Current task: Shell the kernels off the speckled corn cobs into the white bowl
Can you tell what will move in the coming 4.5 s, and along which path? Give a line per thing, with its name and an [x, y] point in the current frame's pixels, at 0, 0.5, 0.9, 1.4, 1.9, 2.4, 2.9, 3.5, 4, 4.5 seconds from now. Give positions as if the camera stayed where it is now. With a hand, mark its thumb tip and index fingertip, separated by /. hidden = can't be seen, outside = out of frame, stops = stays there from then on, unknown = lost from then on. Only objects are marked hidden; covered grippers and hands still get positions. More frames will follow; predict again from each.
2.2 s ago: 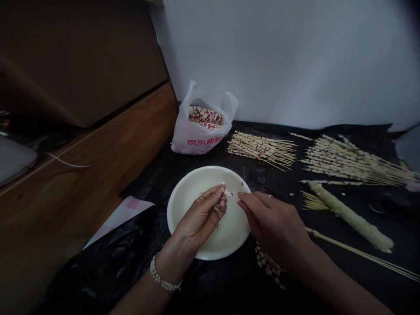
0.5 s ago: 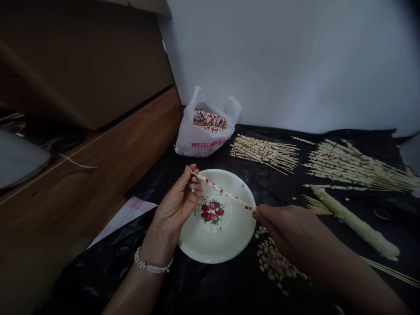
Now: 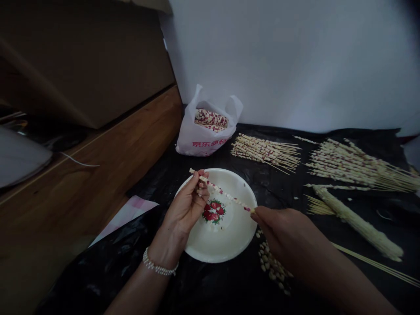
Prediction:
skewer of corn kernels: [222, 192] [221, 189] [220, 189] [235, 170] [270, 130] [262, 140] [268, 141] hidden hidden hidden
white plastic bag with red print: [207, 135] [207, 135] [207, 135] [207, 135] [207, 135] [207, 135] [207, 135] [204, 128] [203, 135] [197, 137]
handful of loose corn kernels: [199, 188] [193, 183] [193, 182] [212, 191] [221, 192] [217, 193] [201, 189] hidden hidden hidden
left hand: [198, 175]/[202, 173] [188, 168]/[192, 163] [190, 167]/[194, 166] [214, 188]/[212, 170] [222, 190]/[224, 174] [206, 179]/[220, 177] [199, 179]/[210, 173] [212, 138]/[222, 133] [190, 155]/[193, 152] [185, 148]/[172, 132]
right hand: [261, 218]/[261, 233] [260, 215]/[260, 228] [258, 217]/[257, 231] [262, 189]/[263, 199] [289, 154]/[284, 158] [280, 153]/[278, 157] [281, 156]/[278, 157] [233, 110]/[223, 112] [219, 139]/[215, 144] [209, 141]/[203, 144]

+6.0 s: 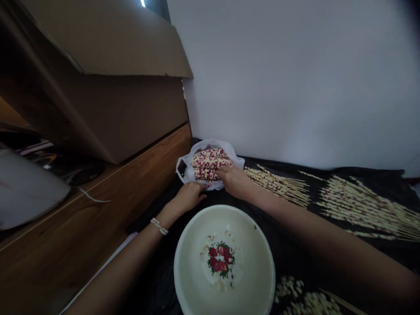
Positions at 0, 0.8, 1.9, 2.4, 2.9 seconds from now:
speckled corn cob: [213, 156] [209, 155] hidden [219, 140] [220, 156]
left hand: [205, 196]/[209, 191] [208, 183]/[209, 168] [207, 186]/[209, 171] stops
right hand: [224, 178]/[218, 178] [212, 169]/[209, 163] unknown

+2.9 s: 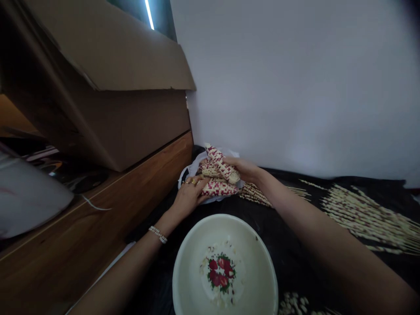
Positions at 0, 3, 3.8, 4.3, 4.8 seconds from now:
speckled corn cob: hidden hidden [228, 166] [253, 159] [262, 182]
left hand: [209, 195]/[210, 180] [218, 204]/[217, 177] [217, 200]/[217, 177] [215, 199]/[216, 177] [209, 194]/[217, 172]

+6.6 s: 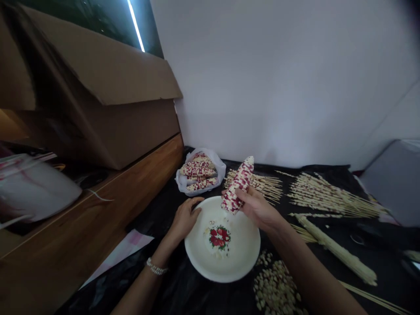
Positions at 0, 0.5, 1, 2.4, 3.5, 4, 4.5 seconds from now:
speckled corn cob: [238, 186] [246, 180] [244, 185] [241, 190] stops
left hand: [199, 208]/[204, 201] [219, 190]/[234, 212] [230, 199]/[236, 216] [233, 209]/[238, 216] [236, 210]/[235, 216] [231, 204]/[234, 213] [235, 218]/[235, 213]
right hand: [235, 189]/[232, 189] [245, 180]/[242, 185] [240, 187]/[239, 188] [233, 192]/[238, 191] [239, 185]/[239, 193] [237, 188]/[239, 192] [234, 190]/[240, 192]

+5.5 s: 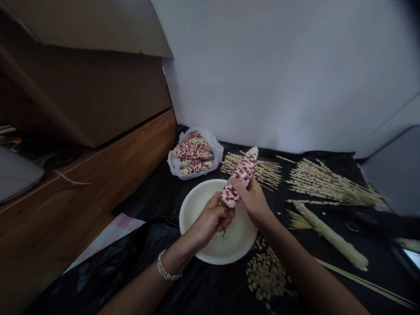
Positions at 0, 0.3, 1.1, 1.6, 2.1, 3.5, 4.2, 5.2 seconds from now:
left hand: [229, 213]/[229, 203] [230, 199]/[231, 203] [230, 203]/[232, 205] [232, 213]/[231, 206] [231, 195]/[233, 206] [228, 192]/[226, 197] [225, 189]/[222, 188] [224, 187]/[232, 204]
right hand: [230, 178]/[236, 178] [231, 178]/[238, 177] [230, 179]/[237, 177] [230, 180]/[236, 178] [234, 177]/[239, 176] [236, 176]/[235, 177] [239, 174]/[238, 174] [235, 177]/[236, 174]

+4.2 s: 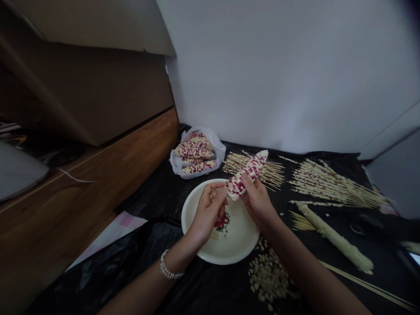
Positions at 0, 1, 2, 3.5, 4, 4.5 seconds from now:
left hand: [228, 189]/[225, 188] [227, 186]/[235, 204] [228, 206]/[229, 200] [225, 197]/[225, 199] [225, 188]/[227, 194] [224, 190]/[227, 196]
right hand: [242, 173]/[241, 174] [239, 176]/[239, 174] [240, 177]/[237, 175] [239, 183]/[236, 181] [244, 180]/[237, 176] [240, 188]/[237, 176]

